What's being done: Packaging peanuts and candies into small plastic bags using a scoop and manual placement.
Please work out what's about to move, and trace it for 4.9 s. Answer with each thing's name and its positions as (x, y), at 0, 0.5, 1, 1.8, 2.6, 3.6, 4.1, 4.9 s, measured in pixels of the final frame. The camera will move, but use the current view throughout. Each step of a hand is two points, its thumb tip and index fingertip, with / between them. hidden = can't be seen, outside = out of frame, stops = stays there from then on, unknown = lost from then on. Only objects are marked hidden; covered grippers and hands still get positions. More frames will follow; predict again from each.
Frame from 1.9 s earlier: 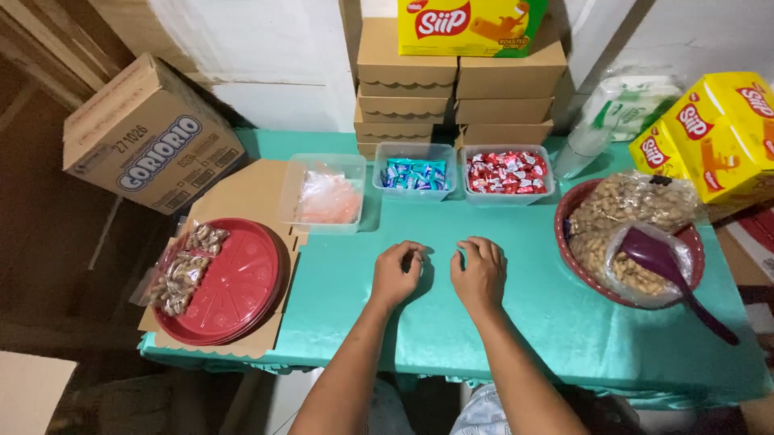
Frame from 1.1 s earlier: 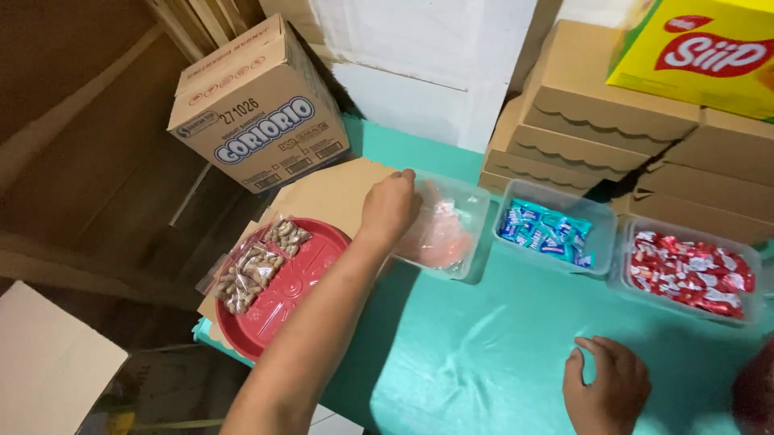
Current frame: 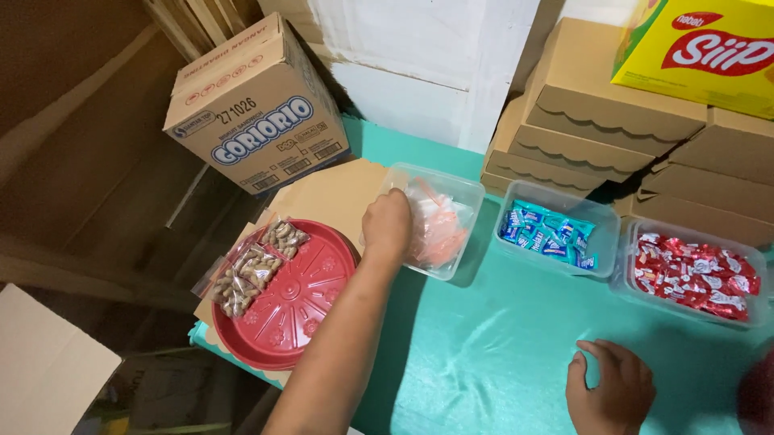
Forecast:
small clear plastic bag: hidden (423, 186) (518, 264) (567, 358) (599, 377) (569, 380) (569, 375) (564, 388)
left hand: (389, 209)/(397, 207) (408, 186)/(408, 190) (515, 271)/(515, 274) (553, 364)/(565, 342) (563, 420)/(599, 372) (542, 352)/(554, 340) (560, 366)/(563, 371) (564, 372)/(574, 382)
right hand: (577, 356)/(581, 347) (574, 356)/(575, 344) (583, 363)/(583, 351) (604, 369)/(592, 356) (582, 389)/(579, 383) (601, 390)/(583, 407) (583, 374)/(583, 366) (587, 364)/(574, 365)

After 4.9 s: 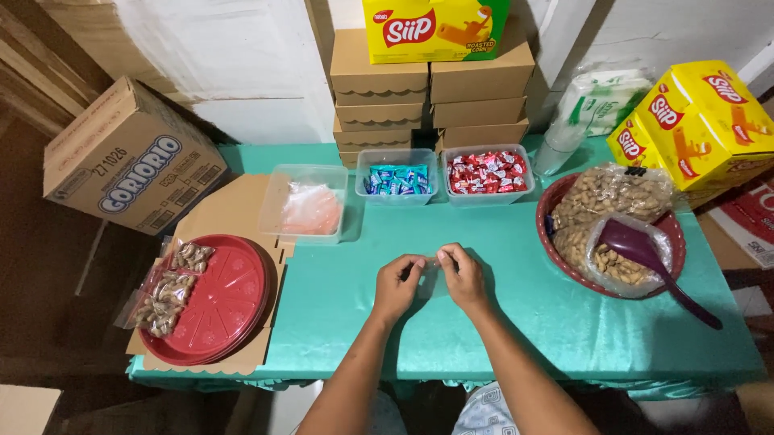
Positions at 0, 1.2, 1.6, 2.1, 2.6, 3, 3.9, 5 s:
small clear plastic bag: (431, 273) (432, 274) (432, 285) (431, 268) (428, 256) (425, 250) (427, 245) (424, 263)
left hand: (421, 259)/(430, 263) (427, 265)/(432, 259) (431, 268)/(427, 270) (438, 274)/(429, 274) (427, 266)/(426, 264) (429, 267)/(429, 266) (424, 265)/(421, 266) (407, 251)/(411, 248)

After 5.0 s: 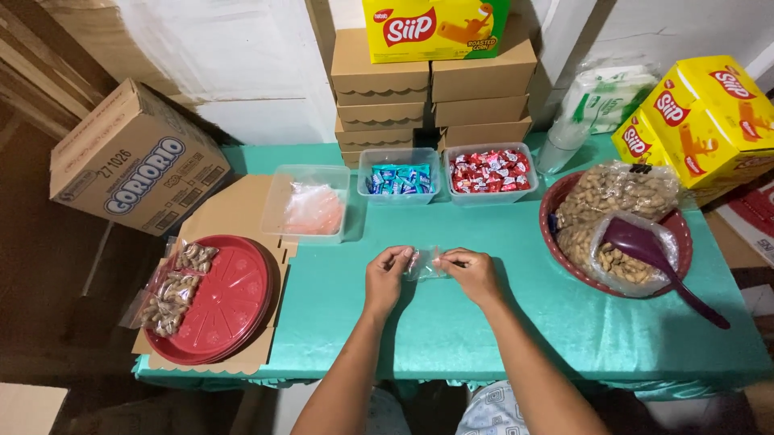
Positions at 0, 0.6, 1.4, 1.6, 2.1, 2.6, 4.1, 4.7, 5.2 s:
small clear plastic bag: (426, 262) (420, 256) (419, 248) (418, 248) (436, 266) (431, 274) (427, 267) (421, 264) (418, 265)
purple plastic scoop: (656, 259) (656, 259) (656, 259) (656, 259) (656, 259) (656, 259) (656, 259) (647, 247) (647, 238)
left hand: (409, 251)/(413, 248) (402, 248)/(402, 242) (404, 251)/(403, 247) (396, 251)/(396, 242) (433, 279)/(437, 255) (441, 284)/(437, 253) (436, 276)/(423, 254) (423, 273)/(413, 252) (427, 272)/(412, 252)
right hand: (439, 263)/(438, 260) (439, 261)/(436, 252) (431, 260)/(438, 246) (431, 261)/(437, 247) (427, 275)/(434, 267) (444, 270)/(436, 265) (468, 249)/(469, 235) (675, 290)/(675, 256) (665, 263)/(671, 240)

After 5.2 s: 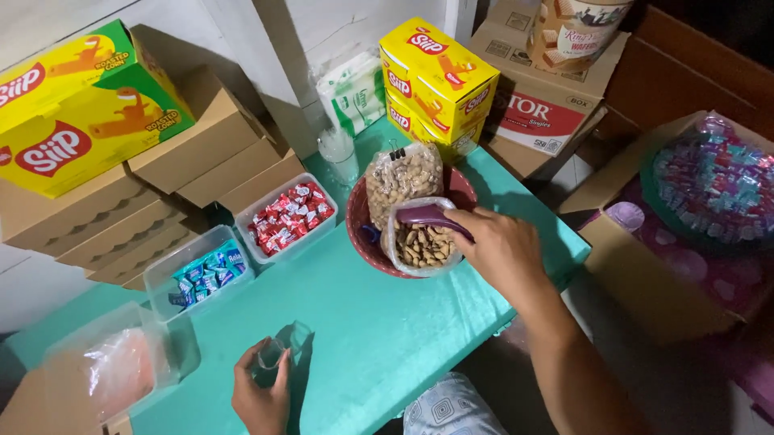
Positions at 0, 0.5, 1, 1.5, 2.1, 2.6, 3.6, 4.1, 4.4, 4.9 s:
small clear plastic bag: (273, 352) (275, 350) (274, 350) (274, 349) (266, 352) (260, 356) (249, 367) (257, 356) stops
purple plastic scoop: (433, 217) (440, 219) (441, 226) (444, 226) (440, 221) (318, 262) (249, 361) (286, 296) (388, 237) (448, 240)
left hand: (287, 352)/(261, 343) (288, 351)/(263, 342) (288, 351)/(263, 341) (287, 352)/(262, 342) (278, 351)/(254, 339) (275, 352)/(244, 343) (267, 355)/(237, 347) (273, 351)/(244, 343) stops
right hand: (455, 233)/(449, 211) (459, 236)/(454, 214) (461, 243)/(460, 223) (467, 242)/(467, 229) (465, 240)/(468, 231) (344, 279)/(344, 269) (267, 369)/(259, 365) (318, 307)/(310, 303) (427, 258)/(416, 241) (468, 252)/(466, 245)

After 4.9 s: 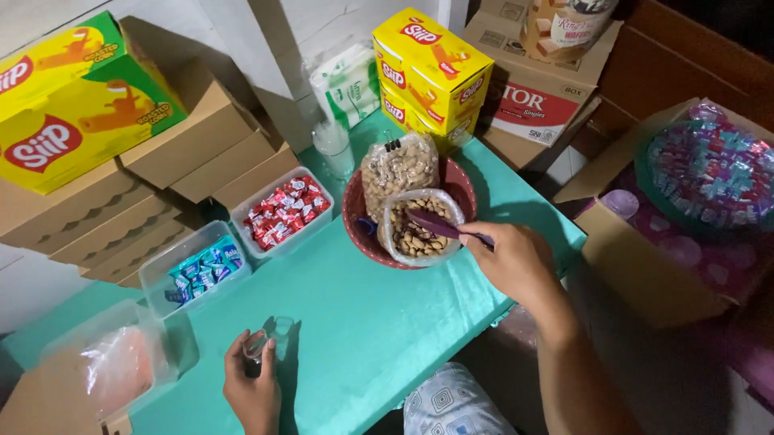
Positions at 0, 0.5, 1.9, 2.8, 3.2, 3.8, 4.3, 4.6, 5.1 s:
small clear plastic bag: (258, 346) (257, 346) (257, 345) (259, 343) (259, 343) (257, 345) (257, 345) (257, 349) (248, 358)
purple plastic scoop: (445, 227) (444, 224) (441, 228) (443, 222) (434, 227) (442, 221) (442, 222) (443, 218) (315, 279)
right hand: (465, 237)/(463, 231) (465, 233)/(462, 228) (464, 241)/(462, 226) (469, 234)/(468, 227) (462, 238)/(459, 229) (467, 235)/(466, 227) (469, 236)/(467, 228) (472, 233)/(473, 225) (348, 286)/(346, 277)

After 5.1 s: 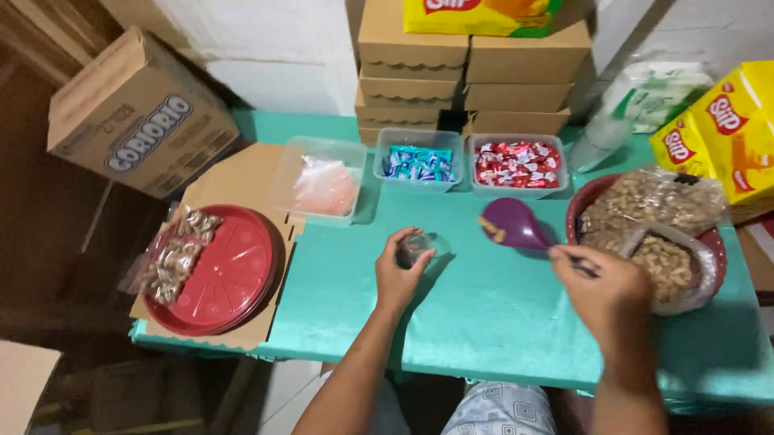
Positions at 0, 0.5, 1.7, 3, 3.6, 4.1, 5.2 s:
purple plastic scoop: (528, 232) (449, 235) (442, 244) (685, 275) (689, 274) (685, 274) (675, 276)
right hand: (555, 258)/(558, 250) (472, 245)/(475, 244) (463, 252)/(465, 252) (699, 301)/(705, 286) (716, 305)/(714, 290) (710, 309)/(708, 292) (699, 307)/(698, 294)

